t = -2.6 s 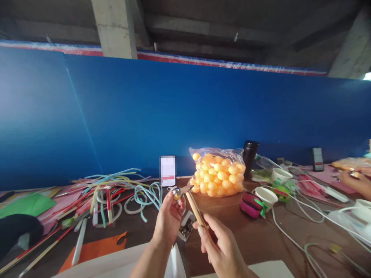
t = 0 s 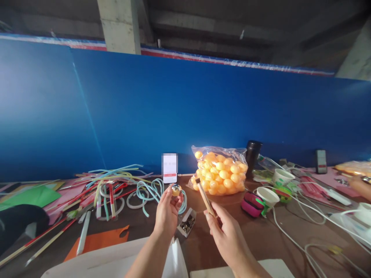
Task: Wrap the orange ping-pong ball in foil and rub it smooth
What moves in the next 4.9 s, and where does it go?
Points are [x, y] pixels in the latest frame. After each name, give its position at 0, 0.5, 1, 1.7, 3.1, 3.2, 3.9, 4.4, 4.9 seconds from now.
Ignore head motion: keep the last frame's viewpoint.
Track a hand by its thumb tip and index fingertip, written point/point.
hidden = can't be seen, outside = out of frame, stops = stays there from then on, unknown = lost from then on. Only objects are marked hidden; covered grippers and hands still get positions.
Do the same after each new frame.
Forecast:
orange ping-pong ball with silver covering: [176, 190] [174, 191] [176, 192] [178, 193] [180, 190] [182, 190] [193, 197] [198, 197] [201, 199]
small wooden-handled hammer: [206, 200] [207, 209] [218, 240] stops
left hand: [173, 190]/[173, 186] [171, 190]/[172, 187] [173, 191]/[174, 188] [175, 191]/[176, 189] [176, 188]/[178, 186] [178, 188]/[181, 184] [188, 194]/[193, 193] [192, 195]/[196, 193] unknown
right hand: [209, 214]/[205, 202] [220, 230]/[209, 213] [204, 220]/[196, 212] [194, 221]/[186, 220] [194, 211]/[195, 216] [197, 209]/[197, 213] [206, 207]/[205, 209] [203, 209]/[202, 209] [205, 205]/[206, 207]

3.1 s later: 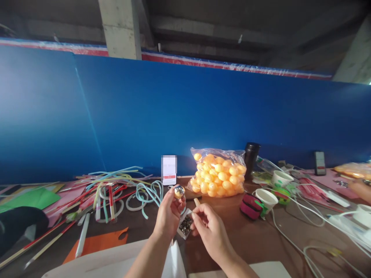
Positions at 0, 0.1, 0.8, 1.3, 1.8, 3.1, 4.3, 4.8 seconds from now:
orange ping-pong ball with silver covering: [179, 192] [182, 192] [192, 199] [197, 199] [200, 201] stops
left hand: [175, 190]/[177, 188] [177, 190]/[180, 186] [187, 195]/[192, 195] [190, 197]/[195, 194] unknown
right hand: [193, 213]/[194, 218] [196, 211]/[196, 215] [204, 208]/[204, 211] [202, 210]/[201, 211] [203, 207]/[204, 208] stops

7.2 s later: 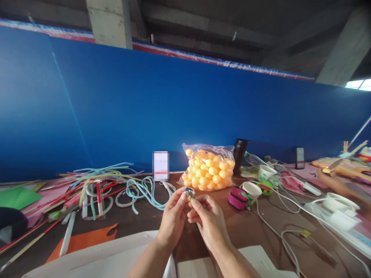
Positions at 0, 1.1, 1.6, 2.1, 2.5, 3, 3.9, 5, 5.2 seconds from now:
orange ping-pong ball with silver covering: [189, 194] [164, 186] [165, 186] stops
small wooden-handled hammer: [200, 229] [194, 204] [184, 201] [184, 202] stops
left hand: [186, 195]/[188, 189] [160, 187]/[162, 183] [162, 186]/[164, 186] stops
right hand: [192, 198]/[194, 202] [195, 215]/[194, 217] [186, 215]/[180, 213] [185, 215]/[180, 215] [184, 216]/[180, 216] [185, 214]/[180, 213] [185, 217]/[181, 222] [183, 217]/[183, 225] [184, 216]/[183, 224]

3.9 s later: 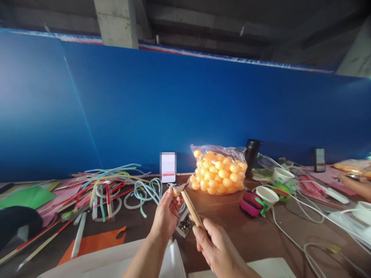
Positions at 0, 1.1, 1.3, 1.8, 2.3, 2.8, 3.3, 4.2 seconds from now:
right hand: [195, 224]/[191, 229] [194, 224]/[193, 232] [194, 223]/[193, 232] [197, 220]/[192, 223] [194, 224]/[191, 231] [195, 223]/[191, 228] [196, 223]/[191, 220] [195, 223]/[191, 227]

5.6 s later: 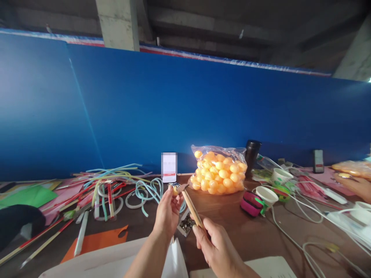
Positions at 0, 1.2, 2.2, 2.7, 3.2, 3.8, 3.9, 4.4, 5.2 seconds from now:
small wooden-handled hammer: [192, 209] [192, 209] [190, 207] [191, 207] [202, 207] [203, 209] [200, 204] [189, 207] [189, 208]
right hand: [194, 224]/[191, 228] [195, 222]/[193, 230] [197, 222]/[192, 227] [197, 223]/[192, 234] [208, 221]/[203, 209] [208, 223]/[203, 217] [205, 217]/[200, 212] [200, 226]/[191, 213] [199, 223]/[191, 213]

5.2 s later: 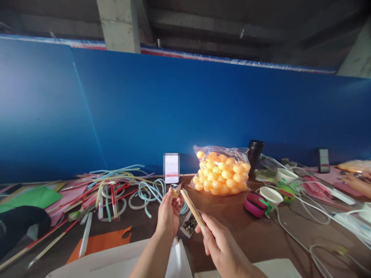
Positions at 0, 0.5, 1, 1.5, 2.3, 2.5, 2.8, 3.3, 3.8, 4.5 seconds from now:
orange ping-pong ball with silver covering: [175, 192] [174, 191] [174, 192] [174, 191] [179, 184] [176, 184] [176, 183] [178, 182] stops
small wooden-handled hammer: [192, 208] [191, 209] [191, 208] [191, 208] [203, 203] stops
left hand: [172, 189]/[174, 190] [171, 189]/[174, 188] [171, 189]/[174, 188] [172, 187]/[175, 188] [177, 187]/[176, 179] [174, 185]/[176, 180] [175, 183]/[174, 176] [177, 183]/[176, 175] [178, 183]/[177, 176] [180, 185]/[178, 175]
right hand: [203, 224]/[194, 214] [203, 227]/[193, 215] [202, 226]/[193, 213] [204, 225]/[194, 214] [212, 221]/[204, 224] [208, 225]/[200, 220] [208, 225]/[201, 224] [209, 222]/[205, 233] stops

